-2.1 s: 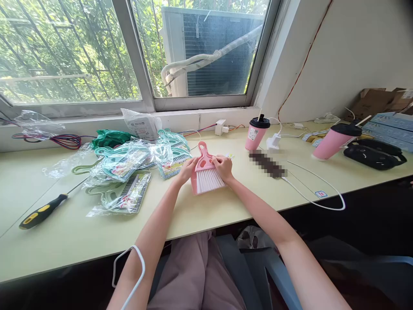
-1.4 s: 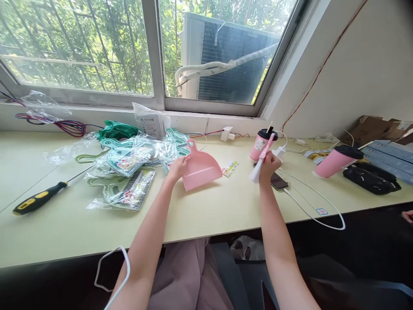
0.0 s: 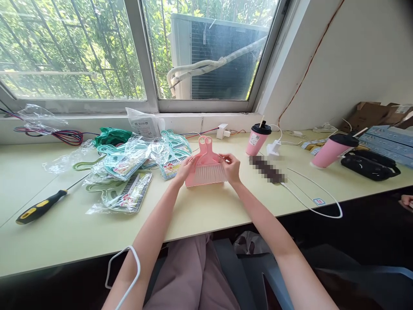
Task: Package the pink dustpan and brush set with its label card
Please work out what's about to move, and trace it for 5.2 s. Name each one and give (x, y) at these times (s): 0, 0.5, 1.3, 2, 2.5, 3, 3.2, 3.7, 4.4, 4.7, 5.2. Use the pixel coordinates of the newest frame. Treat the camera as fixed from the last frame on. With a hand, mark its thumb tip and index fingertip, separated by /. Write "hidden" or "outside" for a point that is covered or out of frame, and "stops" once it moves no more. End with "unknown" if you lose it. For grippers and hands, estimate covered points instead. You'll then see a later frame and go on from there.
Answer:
pink dustpan: (204, 168) (209, 169) (208, 169) (186, 155) (186, 155) (187, 155) (189, 154) (200, 155) (201, 156) (205, 157) (205, 158)
pink hand brush with white bristles: (208, 164) (209, 166) (208, 166) (186, 155) (187, 155) (187, 156) (190, 155) (200, 156) (201, 156) (205, 157) (205, 158)
yellow printed label card: hidden hidden hidden (219, 171) (226, 175) (221, 170) (215, 163) (209, 164) stops
left hand: (195, 156)/(198, 161) (204, 161)/(205, 160) (205, 161)/(204, 164) (184, 158)/(177, 151) (185, 157)/(176, 150) (187, 157)/(178, 150) (189, 158)/(181, 151) (200, 160)/(192, 152) (200, 158)/(193, 152) (208, 169)/(198, 155) (205, 168)/(197, 154)
right hand: (220, 155)/(220, 156) (214, 158)/(213, 155) (213, 158)/(211, 159) (221, 176)/(219, 159) (222, 177)/(224, 169) (220, 173)/(223, 167) (216, 163)/(216, 163) (209, 166)/(210, 167) (214, 164)/(217, 167) (211, 165)/(214, 168) (211, 165)/(220, 168)

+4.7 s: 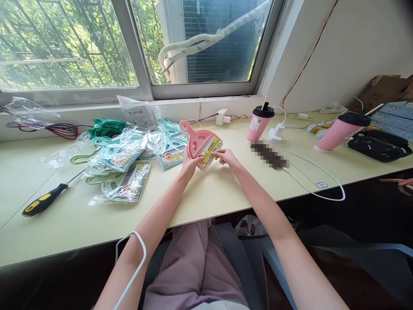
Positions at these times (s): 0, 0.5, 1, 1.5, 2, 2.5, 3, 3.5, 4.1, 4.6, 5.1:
pink dustpan: (203, 145) (202, 146) (203, 145) (202, 145) (204, 145) (211, 142) (208, 150) (203, 158) (207, 144) (210, 138) (206, 139)
pink hand brush with white bristles: (203, 145) (202, 146) (203, 145) (202, 145) (204, 145) (211, 141) (208, 150) (202, 157) (206, 143) (210, 137) (206, 139)
yellow printed label card: (208, 153) (209, 154) (210, 152) (209, 153) (210, 153) (216, 147) (216, 152) (211, 159) (212, 148) (215, 145) (212, 146)
clear plastic bag: (157, 140) (157, 140) (157, 140) (157, 140) (157, 140) (156, 141) (166, 145) (178, 137) (197, 129) (208, 131) (205, 134)
left hand: (205, 157)/(195, 143) (203, 156)/(194, 142) (203, 154)/(193, 139) (203, 154)/(193, 139) (197, 147)/(196, 141) (158, 146)/(162, 147) (152, 145)/(146, 145) (174, 144)/(164, 135) (196, 149)/(191, 135) (201, 149)/(191, 137) (204, 152)/(192, 137)
right hand: (209, 153)/(213, 156) (210, 153)/(218, 156) (210, 150)/(211, 147) (209, 150)/(210, 149) (211, 151)/(213, 149) (218, 147)/(220, 145) (217, 153)/(218, 150) (212, 158)/(213, 154) (214, 149)/(215, 147) (217, 147)/(219, 145) (217, 145)/(216, 143)

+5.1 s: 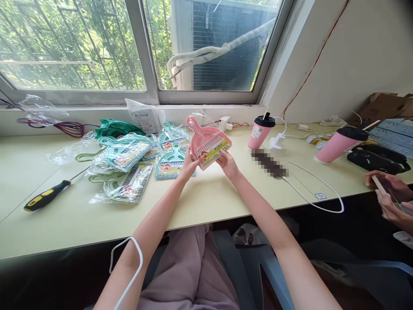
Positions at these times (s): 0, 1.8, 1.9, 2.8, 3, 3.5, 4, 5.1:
pink dustpan: (208, 145) (195, 157) (205, 147) (214, 147) (213, 149) (206, 151) (206, 151) (213, 146)
pink hand brush with white bristles: (208, 144) (195, 156) (205, 146) (213, 147) (212, 147) (206, 149) (206, 150) (213, 144)
yellow printed label card: (214, 152) (204, 162) (210, 154) (218, 155) (217, 156) (214, 155) (214, 157) (216, 152)
clear plastic bag: (208, 139) (195, 151) (205, 143) (214, 143) (213, 145) (207, 147) (206, 149) (215, 143)
right hand: (219, 150)/(218, 148) (208, 160)/(207, 157) (214, 155)/(214, 151) (226, 149)/(227, 149) (223, 150)/(222, 150) (219, 150)/(218, 153) (217, 151)/(216, 153) (225, 151)/(226, 155)

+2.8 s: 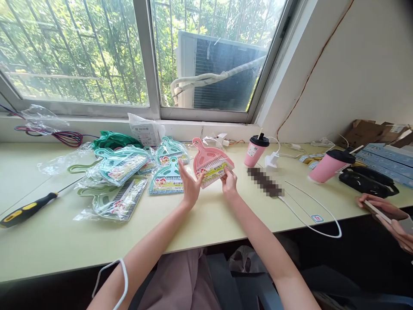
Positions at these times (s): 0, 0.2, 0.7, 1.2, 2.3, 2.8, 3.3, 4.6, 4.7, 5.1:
pink dustpan: (211, 164) (210, 165) (204, 167) (204, 167) (211, 162) (216, 160) (224, 157) (210, 162) (216, 158) (216, 160)
pink hand brush with white bristles: (210, 163) (210, 163) (204, 165) (203, 166) (210, 160) (216, 158) (223, 156) (210, 161) (215, 157) (216, 160)
yellow printed label card: (215, 171) (214, 172) (212, 172) (211, 173) (213, 168) (225, 167) (224, 166) (214, 172) (219, 167) (219, 167)
clear plastic bag: (212, 160) (210, 162) (204, 163) (204, 165) (211, 160) (216, 158) (223, 156) (211, 162) (216, 158) (216, 160)
left hand: (205, 172)/(186, 157) (203, 172)/(205, 161) (202, 173)/(205, 171) (203, 170)/(206, 163) (221, 169)/(226, 169) (217, 171)/(220, 170) (215, 170)/(214, 170) unknown
right hand: (223, 166)/(224, 165) (220, 167)/(219, 167) (216, 167)/(216, 169) (215, 168)/(213, 169) (222, 168)/(223, 172) (229, 165)/(227, 163) (236, 164)/(234, 163) (224, 163)/(224, 163) (228, 163)/(228, 162) (230, 164)/(228, 163)

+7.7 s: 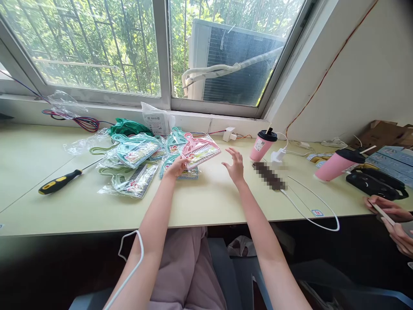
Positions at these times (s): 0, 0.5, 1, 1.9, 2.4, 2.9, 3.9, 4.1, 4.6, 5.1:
pink dustpan: (201, 150) (209, 157) (214, 161) (220, 157) (216, 155) (210, 157) (189, 162) (185, 167) (186, 161) (188, 156)
pink hand brush with white bristles: (199, 148) (208, 155) (213, 159) (220, 155) (216, 153) (211, 155) (189, 160) (185, 165) (186, 159) (188, 155)
yellow printed label card: (203, 153) (210, 162) (215, 167) (220, 163) (216, 162) (210, 163) (189, 171) (184, 176) (186, 169) (188, 165)
clear plastic bag: (201, 150) (209, 158) (213, 162) (220, 158) (216, 156) (210, 158) (189, 164) (185, 169) (186, 163) (188, 158)
left hand: (191, 160)/(189, 156) (201, 168)/(200, 162) (207, 171)/(207, 160) (213, 173)/(215, 160) (204, 161)/(198, 150) (198, 157)/(196, 157) (175, 163)/(174, 170) (173, 169)/(170, 176) (170, 164)/(170, 168) (174, 159)/(172, 154)
right hand: (223, 161)/(225, 153) (223, 158)/(224, 159) (227, 157)/(231, 153) (235, 154)/(235, 165) (230, 153)/(227, 161) (220, 160)/(221, 160) (202, 167)/(202, 166) (198, 172)/(200, 173) (198, 166)/(200, 163) (199, 159)/(205, 154)

